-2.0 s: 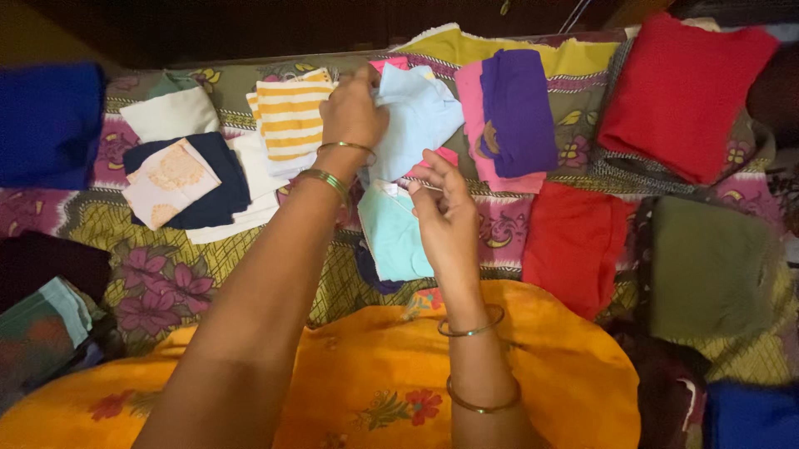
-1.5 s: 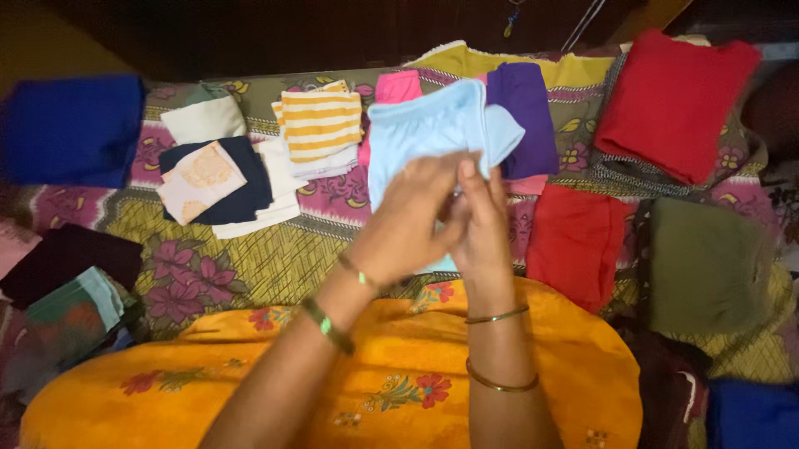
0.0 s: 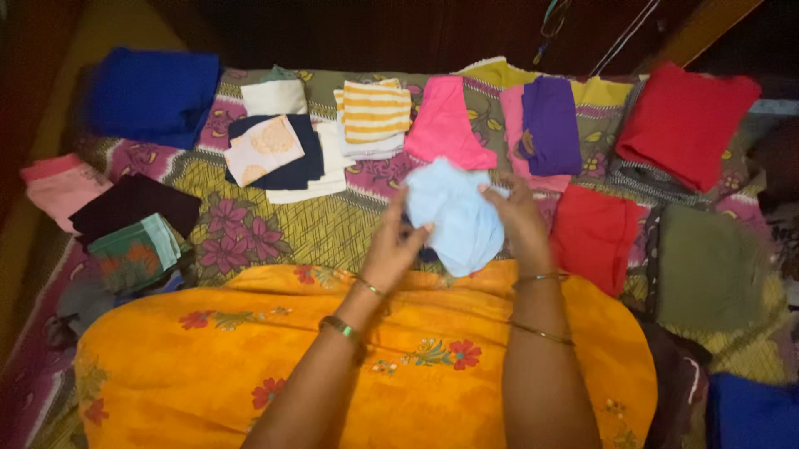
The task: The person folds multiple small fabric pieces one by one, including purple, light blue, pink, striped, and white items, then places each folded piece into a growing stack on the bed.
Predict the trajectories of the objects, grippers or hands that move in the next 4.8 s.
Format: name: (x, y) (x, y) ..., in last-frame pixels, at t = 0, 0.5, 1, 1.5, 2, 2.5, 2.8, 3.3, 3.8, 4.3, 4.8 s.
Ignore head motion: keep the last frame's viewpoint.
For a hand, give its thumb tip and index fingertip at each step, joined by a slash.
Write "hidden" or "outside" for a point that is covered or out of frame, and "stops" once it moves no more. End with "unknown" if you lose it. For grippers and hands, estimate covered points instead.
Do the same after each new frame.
light blue underwear: (454, 215) (455, 214) (424, 216) stops
bright pink underwear: (446, 128) (446, 128) (446, 128) (446, 128) (476, 108) (448, 192) (393, 225) (404, 240) (410, 237) (408, 236) (467, 211)
left hand: (429, 231)/(404, 189) (454, 242)/(443, 202) (443, 235)/(452, 211) (466, 180)/(468, 140) (459, 110)/(450, 110) (391, 172)/(405, 163) (333, 204)/(360, 186) (304, 219)/(373, 205) (377, 230)/(399, 220) (354, 221)/(385, 211) (387, 255)/(398, 203)
right hand: (480, 187)/(494, 173) (475, 201)/(485, 178) (463, 215)/(464, 201) (493, 177)/(497, 168) (497, 171)/(498, 161) (499, 167)/(465, 150) (459, 207)/(448, 173) (522, 189)/(521, 159) (445, 215)/(456, 190) (422, 235)/(414, 192) (489, 194)/(492, 177)

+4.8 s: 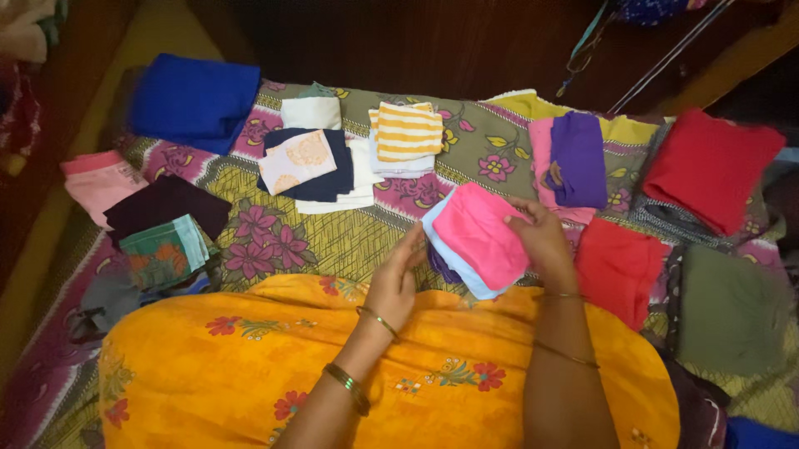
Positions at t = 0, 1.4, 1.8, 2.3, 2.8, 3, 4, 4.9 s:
yellow and white striped cloth: (408, 131) (408, 131) (408, 131) (410, 137) (349, 113) (289, 182) (407, 265) (359, 284)
left hand: (405, 273)/(419, 223) (438, 196)/(435, 175) (443, 168)/(443, 152) (440, 161)/(422, 151) (332, 150)/(330, 137) (304, 202)/(301, 183) (370, 269)/(382, 260) (292, 221)/(291, 209)
right hand: (503, 219)/(506, 202) (459, 255)/(474, 217) (457, 253)/(475, 215) (458, 253)/(477, 214) (463, 247)/(477, 214) (449, 227)/(458, 190) (409, 274)/(409, 247) (422, 242)/(411, 215)

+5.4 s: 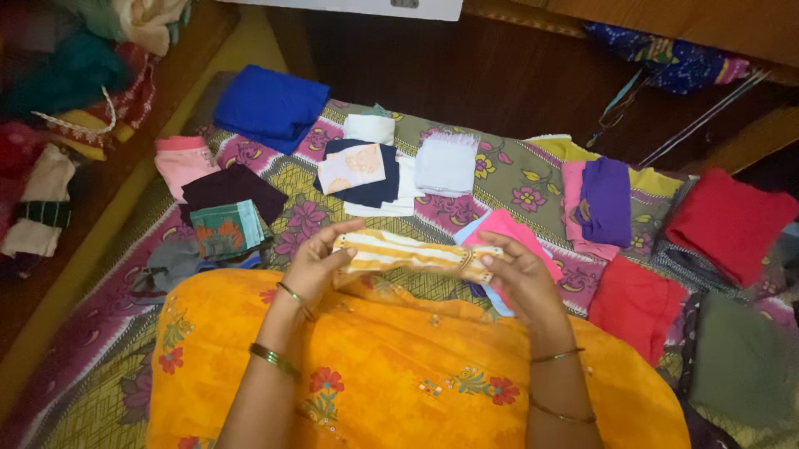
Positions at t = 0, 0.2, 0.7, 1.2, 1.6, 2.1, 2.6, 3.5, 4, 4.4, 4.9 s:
yellow and white striped cloth: (415, 256) (423, 261) (437, 244) (448, 238) (452, 287) (455, 265) (455, 260) (467, 285) (513, 265) (542, 181) (533, 188)
left hand: (356, 252)/(362, 222) (357, 250)/(369, 224) (356, 233)/(360, 213) (361, 237)/(367, 226) (363, 233)/(364, 229) (451, 269)/(448, 226) (439, 269)/(449, 248) (432, 282)/(443, 252) (416, 273)/(422, 249) (433, 269)/(438, 253) (433, 260)/(432, 243)
right hand: (485, 260)/(480, 236) (493, 264)/(494, 233) (522, 252)/(526, 223) (534, 253)/(534, 240) (561, 259)/(562, 252) (466, 266)/(469, 237) (468, 277)/(467, 257) (492, 281)/(485, 261) (536, 263)/(541, 250) (566, 207)/(568, 198) (437, 228)/(435, 204)

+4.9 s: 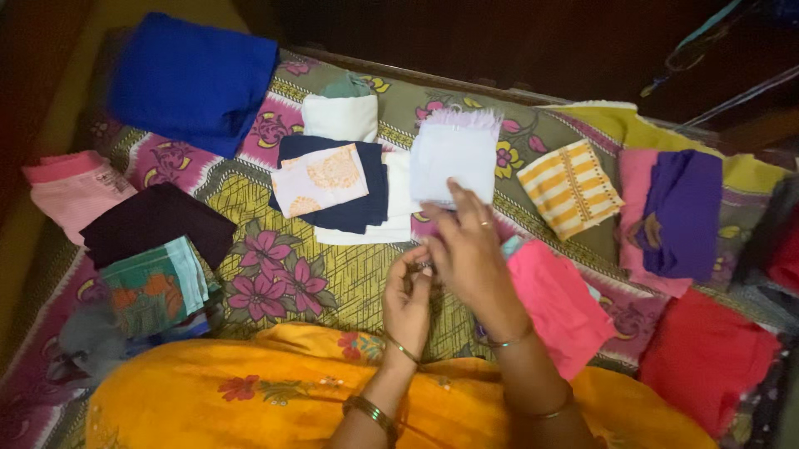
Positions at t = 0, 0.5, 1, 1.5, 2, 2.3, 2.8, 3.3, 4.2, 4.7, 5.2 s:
white handkerchief: (453, 160) (457, 159) (382, 248) (393, 252) (454, 300) (508, 442) outside outside (460, 442) outside outside
left hand: (427, 272)/(424, 248) (419, 265)/(417, 246) (353, 254)/(377, 235) (384, 254)/(396, 243) (347, 264)/(338, 245) (449, 335)/(437, 304) outside/(570, 444) (549, 420)/(548, 402) (223, 298)/(242, 293) (160, 314)/(166, 305) (159, 398)/(186, 392)
right hand: (430, 239)/(426, 207) (446, 220)/(445, 187) (436, 256)/(433, 249) (402, 249)/(410, 225) (491, 242)/(485, 217) (502, 328)/(504, 319) (579, 404)/(589, 397) (558, 416)/(572, 410) (718, 411)/(746, 408) (745, 385)/(764, 382) outside

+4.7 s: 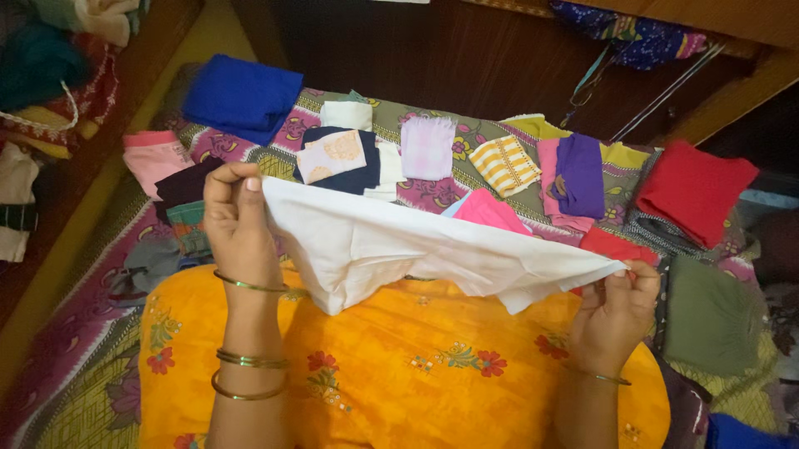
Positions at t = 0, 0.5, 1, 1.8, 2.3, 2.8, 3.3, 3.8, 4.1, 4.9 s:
white handkerchief: (424, 249) (443, 257) (450, 258) (485, 253) (459, 261) (434, 330) (426, 307) (411, 304) (432, 315) (428, 306)
left hand: (253, 178)/(257, 173) (251, 216)/(270, 207) (310, 201)/(328, 173) (433, 263)/(470, 242) (363, 238)/(377, 194) (365, 241)/(404, 244) (372, 258)/(371, 239) (322, 253)/(322, 230) (168, 244)/(145, 222) (255, 183)/(240, 173)
right hand: (618, 270)/(628, 264) (670, 295)/(652, 278) (604, 253)/(614, 249) (486, 272)/(503, 236) (539, 288)/(546, 272) (459, 268)/(465, 233) (457, 280)/(463, 239) (464, 269)/(450, 253) (478, 267)/(469, 251) (465, 263)/(454, 251)

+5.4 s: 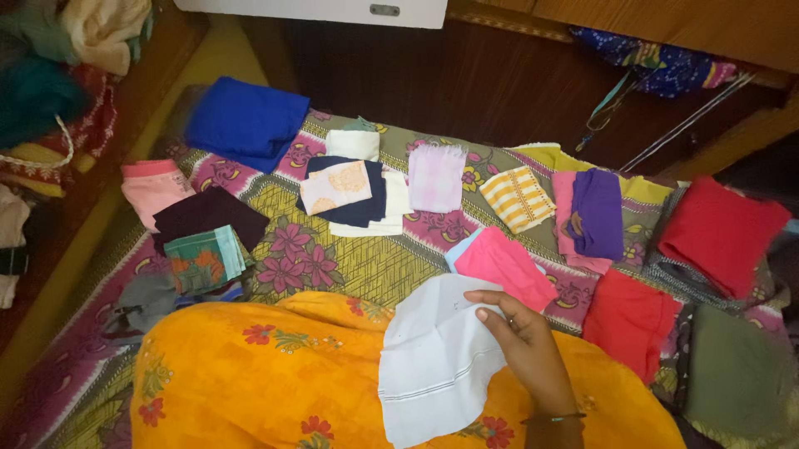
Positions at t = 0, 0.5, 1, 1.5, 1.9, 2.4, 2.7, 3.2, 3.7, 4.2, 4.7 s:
white handkerchief: (437, 359) (441, 352) (474, 303) (460, 304) (485, 289) (458, 299) (460, 310) (457, 331) (396, 312) (388, 338) (412, 328)
left hand: (264, 221)/(251, 209) (209, 264)/(194, 250) (415, 285)/(456, 294) (404, 277)/(415, 265) (377, 299)/(389, 297) (398, 292)/(409, 280) (395, 286)/(405, 281) (377, 293)/(386, 297) (348, 279)/(363, 272) (337, 298)/(354, 297) (347, 311)/(363, 311)
right hand: (479, 314)/(467, 299) (483, 308)/(475, 290) (522, 318)/(521, 296) (514, 307)/(517, 279) (570, 313)/(599, 280) (538, 302)/(546, 274) (539, 309)/(550, 286) (559, 317)/(564, 297) (549, 300)/(545, 290) (455, 310)/(438, 297) (509, 292)/(500, 284)

